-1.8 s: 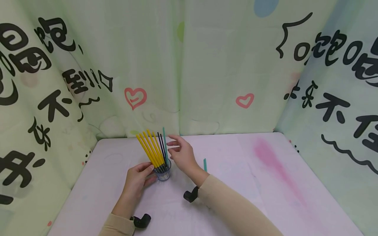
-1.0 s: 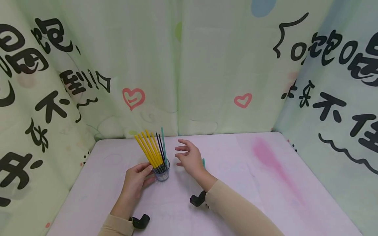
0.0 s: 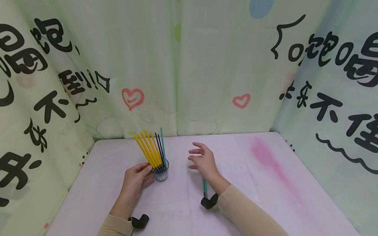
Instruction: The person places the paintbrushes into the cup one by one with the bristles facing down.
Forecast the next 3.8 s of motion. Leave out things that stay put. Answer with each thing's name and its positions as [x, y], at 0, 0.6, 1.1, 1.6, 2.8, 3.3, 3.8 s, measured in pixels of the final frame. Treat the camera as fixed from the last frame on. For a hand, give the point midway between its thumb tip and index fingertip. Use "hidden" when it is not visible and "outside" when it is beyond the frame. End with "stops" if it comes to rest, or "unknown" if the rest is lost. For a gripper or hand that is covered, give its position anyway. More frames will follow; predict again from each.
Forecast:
teal paintbrush: [205, 184] [205, 184] [205, 184] [205, 182] [206, 181] [206, 179] [203, 170]
right hand: [196, 148] [203, 152] [209, 159] [209, 165] [210, 165] [210, 162] [209, 152]

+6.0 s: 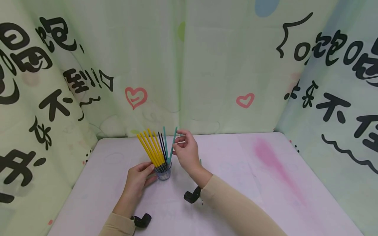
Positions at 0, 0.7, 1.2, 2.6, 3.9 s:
thin teal paintbrush: [201, 163] [201, 163] [201, 163] [201, 163] [204, 178]
right hand: [179, 137] [183, 143] [189, 147] [206, 162] [206, 165]

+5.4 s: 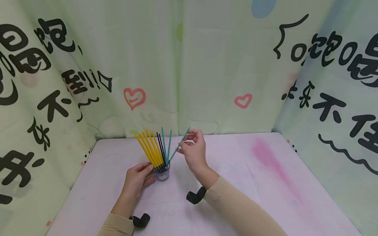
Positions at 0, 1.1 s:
thin teal paintbrush: [178, 147] [171, 155]
right hand: [188, 137] [183, 146]

